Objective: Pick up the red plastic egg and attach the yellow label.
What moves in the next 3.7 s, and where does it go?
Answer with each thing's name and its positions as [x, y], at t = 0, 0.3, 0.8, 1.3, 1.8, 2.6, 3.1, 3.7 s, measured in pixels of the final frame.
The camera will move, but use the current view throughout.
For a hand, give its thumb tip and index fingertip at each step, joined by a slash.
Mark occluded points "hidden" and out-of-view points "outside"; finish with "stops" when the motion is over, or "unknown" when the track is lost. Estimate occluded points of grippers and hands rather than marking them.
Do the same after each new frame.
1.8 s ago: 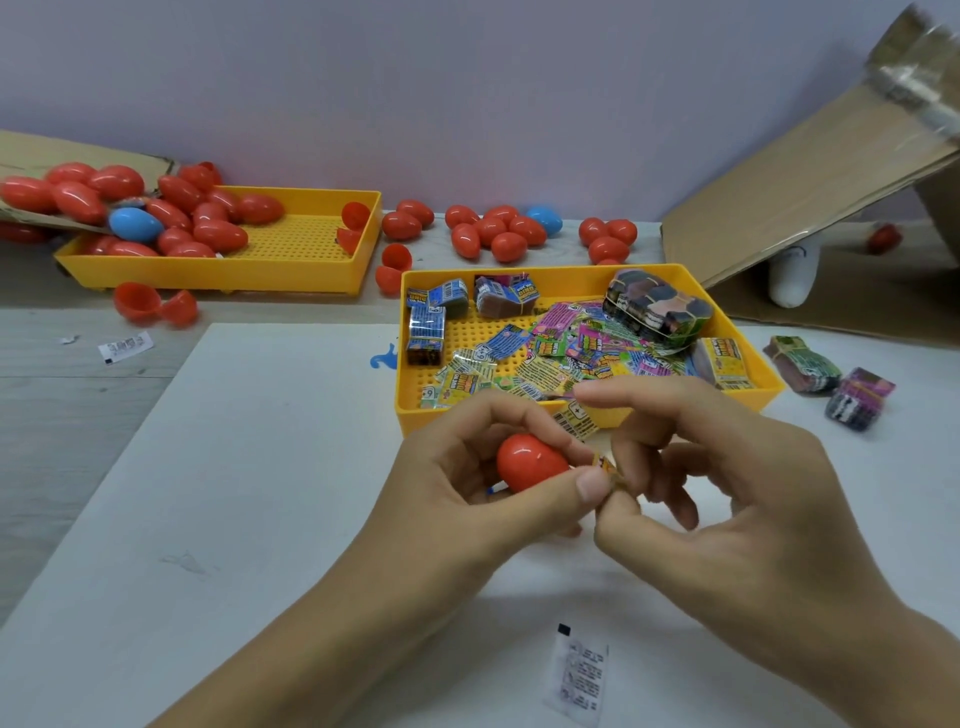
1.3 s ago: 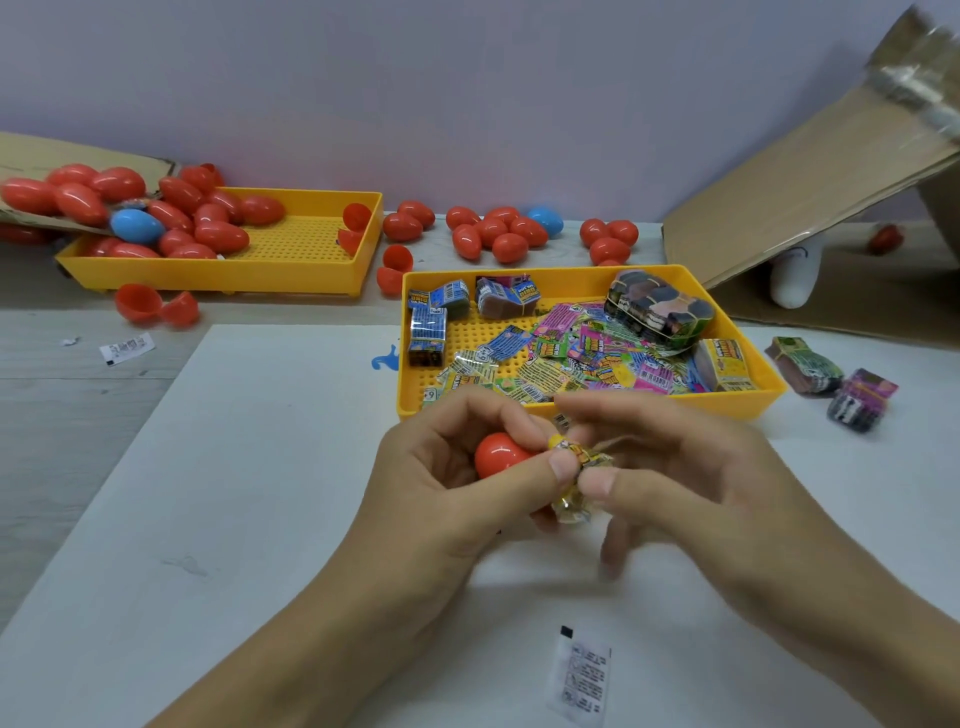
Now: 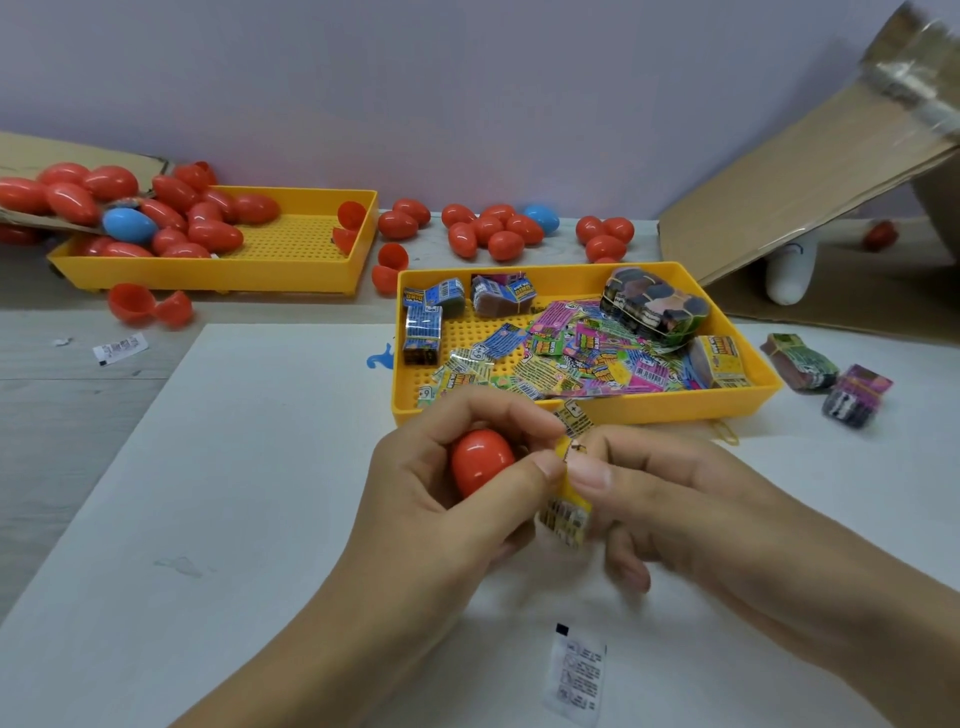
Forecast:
red plastic egg: [483, 462] [471, 453] [478, 469] [479, 470] [484, 473] [485, 442] [519, 423] [523, 431]
yellow printed label sleeve: [567, 495] [547, 468] [571, 468] [564, 494] [557, 482] [553, 457] [570, 424] [567, 421]
left hand: [573, 473]/[574, 449] [544, 448]/[564, 442] [551, 468]/[560, 419] [553, 469]/[568, 424] [557, 467]/[570, 426] [522, 456]/[550, 390] [553, 451]/[543, 383] [557, 462]/[557, 400]
right hand: [574, 485]/[582, 529] [575, 508]/[550, 459] [591, 522]/[561, 478] [615, 528]/[555, 464] [597, 510]/[604, 504] [564, 475]/[558, 453] [580, 454]/[571, 423] [573, 455]/[565, 428]

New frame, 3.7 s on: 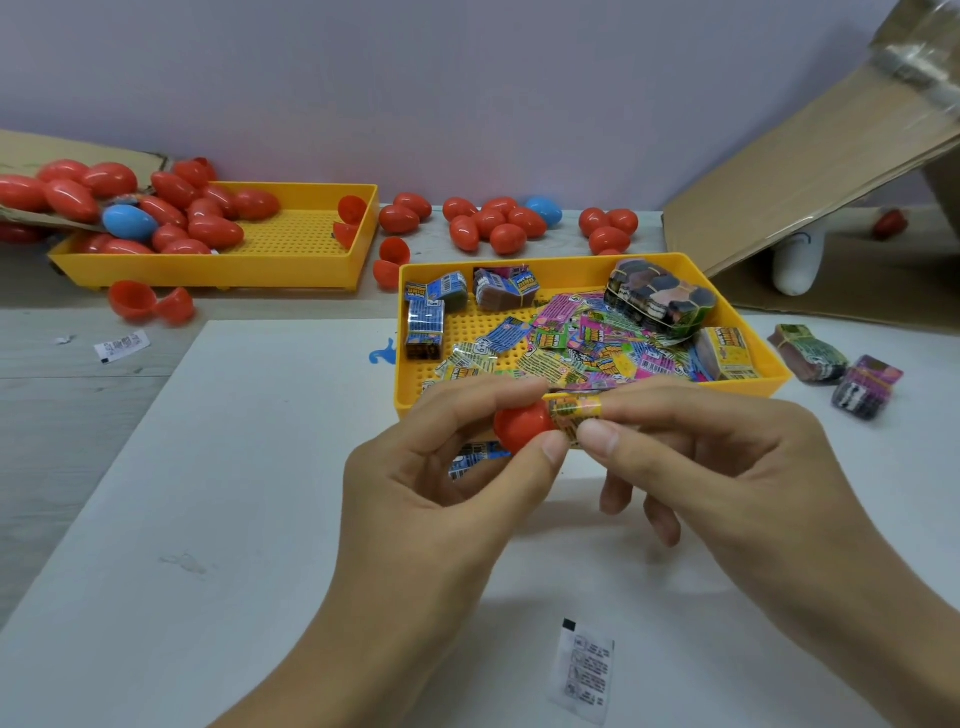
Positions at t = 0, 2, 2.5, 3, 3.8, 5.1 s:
red plastic egg: [528, 425] hidden [572, 433] [582, 439] [538, 417] [559, 461]
yellow printed label sleeve: [573, 414] hidden [617, 452] [616, 450] [579, 429] [592, 443]

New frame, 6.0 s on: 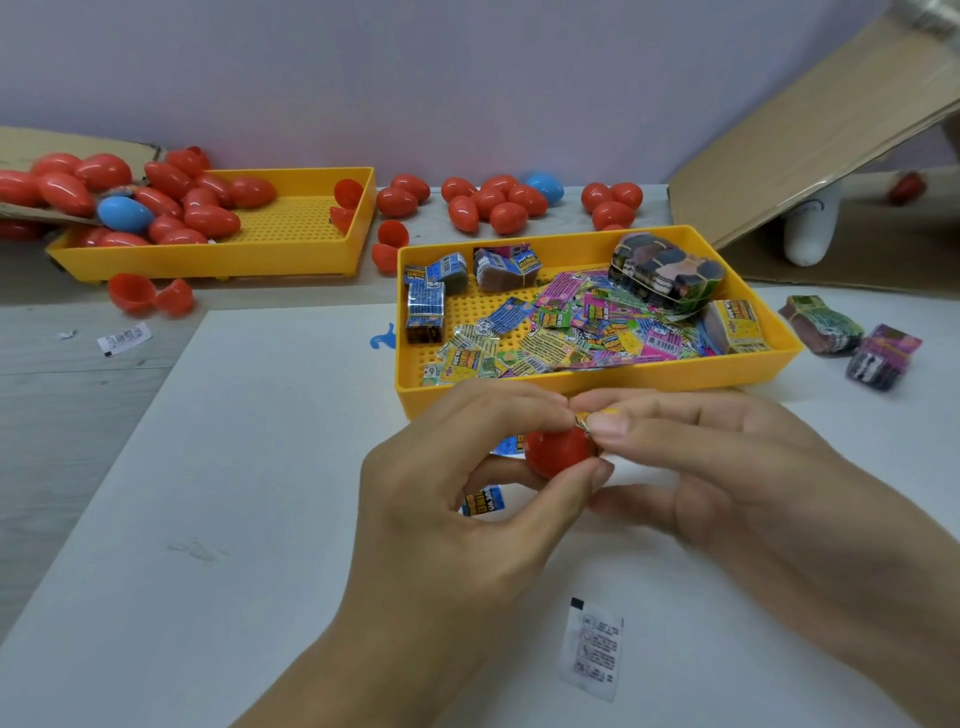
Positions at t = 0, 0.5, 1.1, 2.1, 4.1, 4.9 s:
red plastic egg: [559, 447] [550, 433] [562, 419] [554, 424] [601, 428] [595, 435]
yellow printed label sleeve: [597, 423] [587, 417] [609, 414] [600, 413] [631, 442] [625, 452]
left hand: [601, 462]/[588, 420] [573, 447]/[568, 402] [599, 443]/[576, 386] [584, 444]/[576, 391] [607, 465]/[615, 370] [609, 482]/[587, 390]
right hand: [583, 476]/[560, 458] [627, 434]/[585, 429] [608, 445]/[577, 415] [627, 420]/[575, 428] [634, 408]/[573, 393] [623, 419]/[567, 413]

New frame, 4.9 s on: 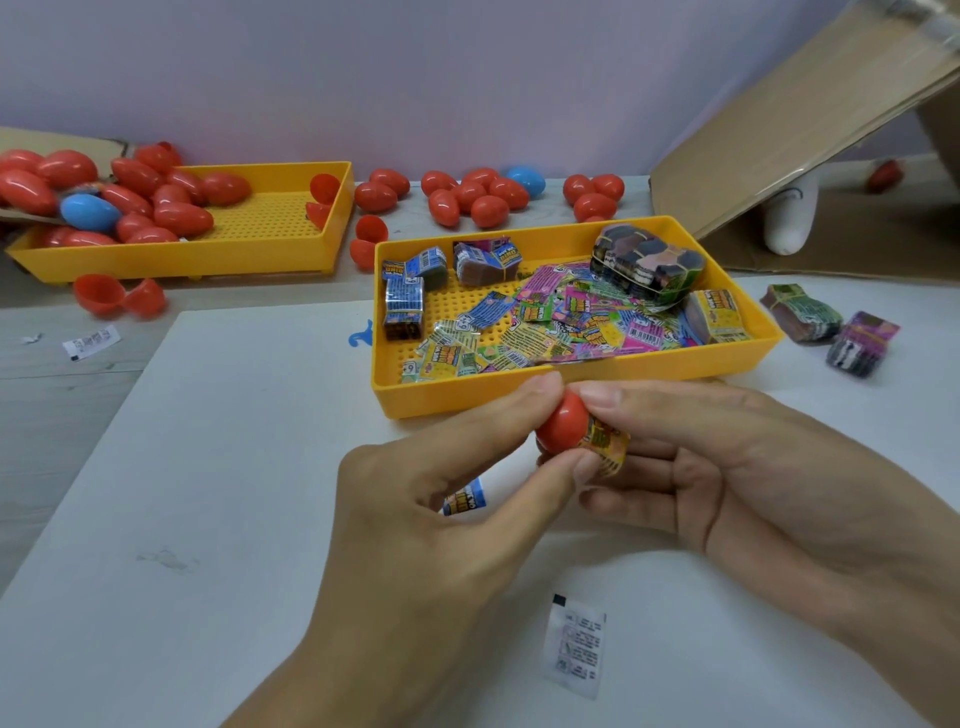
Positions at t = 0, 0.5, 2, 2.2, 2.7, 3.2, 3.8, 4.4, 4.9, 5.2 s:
red plastic egg: [573, 429] [574, 430] outside hidden hidden hidden hidden hidden hidden hidden
yellow printed label sleeve: [603, 446] [600, 448] outside hidden hidden hidden hidden hidden hidden hidden
red plastic egg: hidden hidden hidden hidden hidden hidden hidden [491, 191] [499, 397] [572, 419]
yellow printed label sleeve: hidden hidden [552, 393] [552, 393] [552, 393] [567, 381] [624, 310] [634, 314] [558, 440] [555, 443]
left hand: [587, 477]/[564, 384] [581, 470]/[569, 388] [532, 419]/[552, 432] [518, 417]/[539, 434] [348, 305]/[376, 359] [135, 230]/[155, 245] [205, 221]/[199, 225] [552, 191]/[513, 160] [550, 403]/[532, 346] [597, 461]/[498, 275]
right hand: [600, 412]/[545, 408] [593, 409]/[553, 412] outside outside [534, 434]/[566, 431] [577, 390]/[610, 329] [620, 339]/[616, 352] [621, 339]/[618, 355] [566, 427]/[606, 454] [609, 385]/[617, 478]

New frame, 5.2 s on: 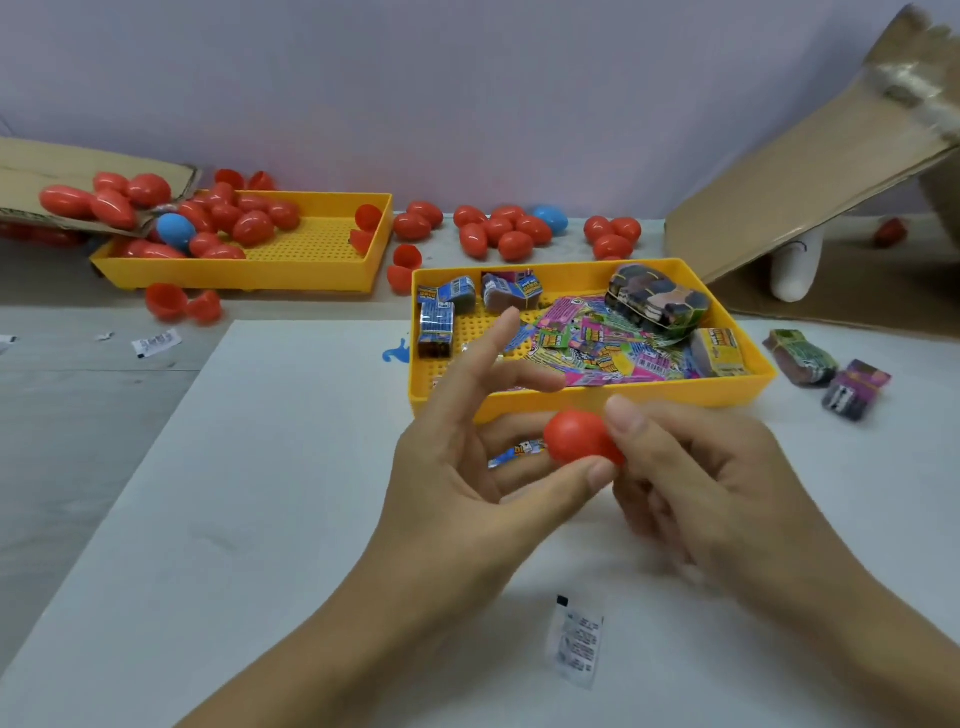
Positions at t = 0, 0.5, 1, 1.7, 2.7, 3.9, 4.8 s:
red plastic egg: [583, 438] [583, 426] [593, 446] [576, 425] [515, 396] [518, 442] [531, 461]
yellow printed label sleeve: [567, 460] [563, 464] [558, 469] [558, 469] [583, 461] [598, 423] [605, 433]
left hand: [603, 477]/[527, 312] [534, 385]/[574, 432] [598, 481]/[577, 363] [585, 439]/[575, 409] [535, 395]/[504, 337] [629, 477]/[606, 424] [574, 459]/[604, 458]
right hand: [616, 411]/[620, 494] [566, 475]/[600, 403] [609, 406]/[592, 416] [618, 434]/[603, 406] [582, 475]/[578, 456] [614, 423]/[657, 484] [631, 430]/[633, 473]

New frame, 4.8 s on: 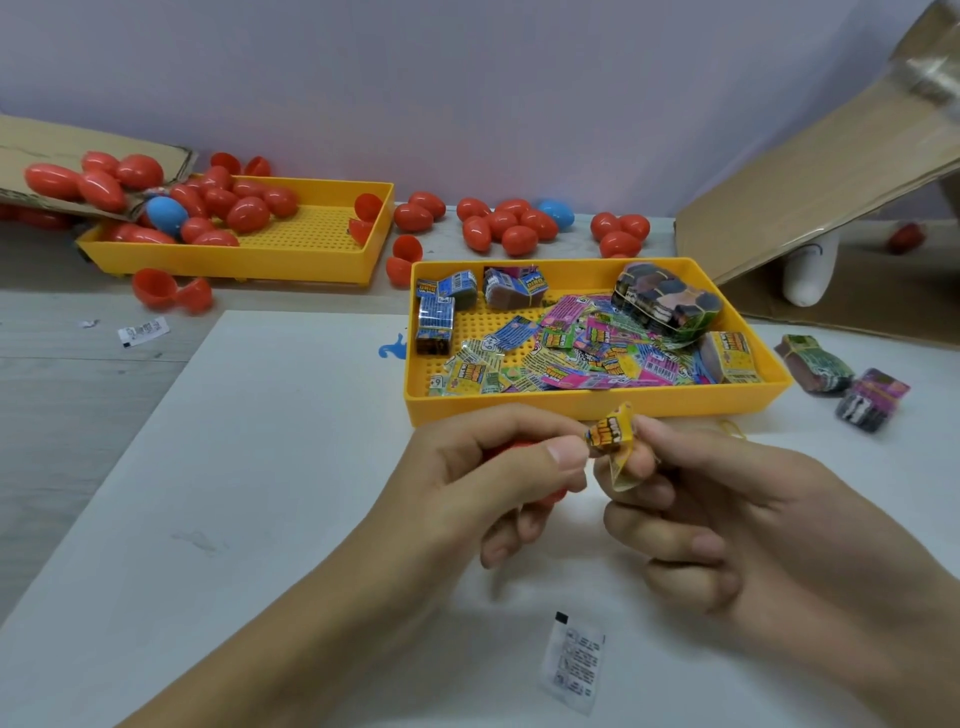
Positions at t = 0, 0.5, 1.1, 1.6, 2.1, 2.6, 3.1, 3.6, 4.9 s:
red plastic egg: [533, 470] [514, 455] [509, 455] [535, 434] [548, 438] [557, 437] [557, 437] [566, 454] [598, 457]
yellow printed label sleeve: [614, 441] [614, 454] [591, 445] [601, 444] [606, 428] [602, 433] [598, 433] [609, 455] [643, 473]
left hand: [581, 470]/[612, 468] [582, 481]/[567, 479] [581, 469]/[571, 480] [569, 455]/[560, 407] [570, 461]/[583, 415] [583, 481]/[594, 384] [587, 481]/[591, 387] [603, 477]/[599, 367] [573, 411]/[561, 444]
right hand: [643, 439]/[643, 485] [650, 423]/[589, 453] [594, 502]/[586, 485] [615, 463]/[591, 468] [626, 461]/[600, 455] [616, 462]/[601, 452] [589, 504]/[598, 461] [637, 429]/[607, 468] [645, 450]/[581, 446]

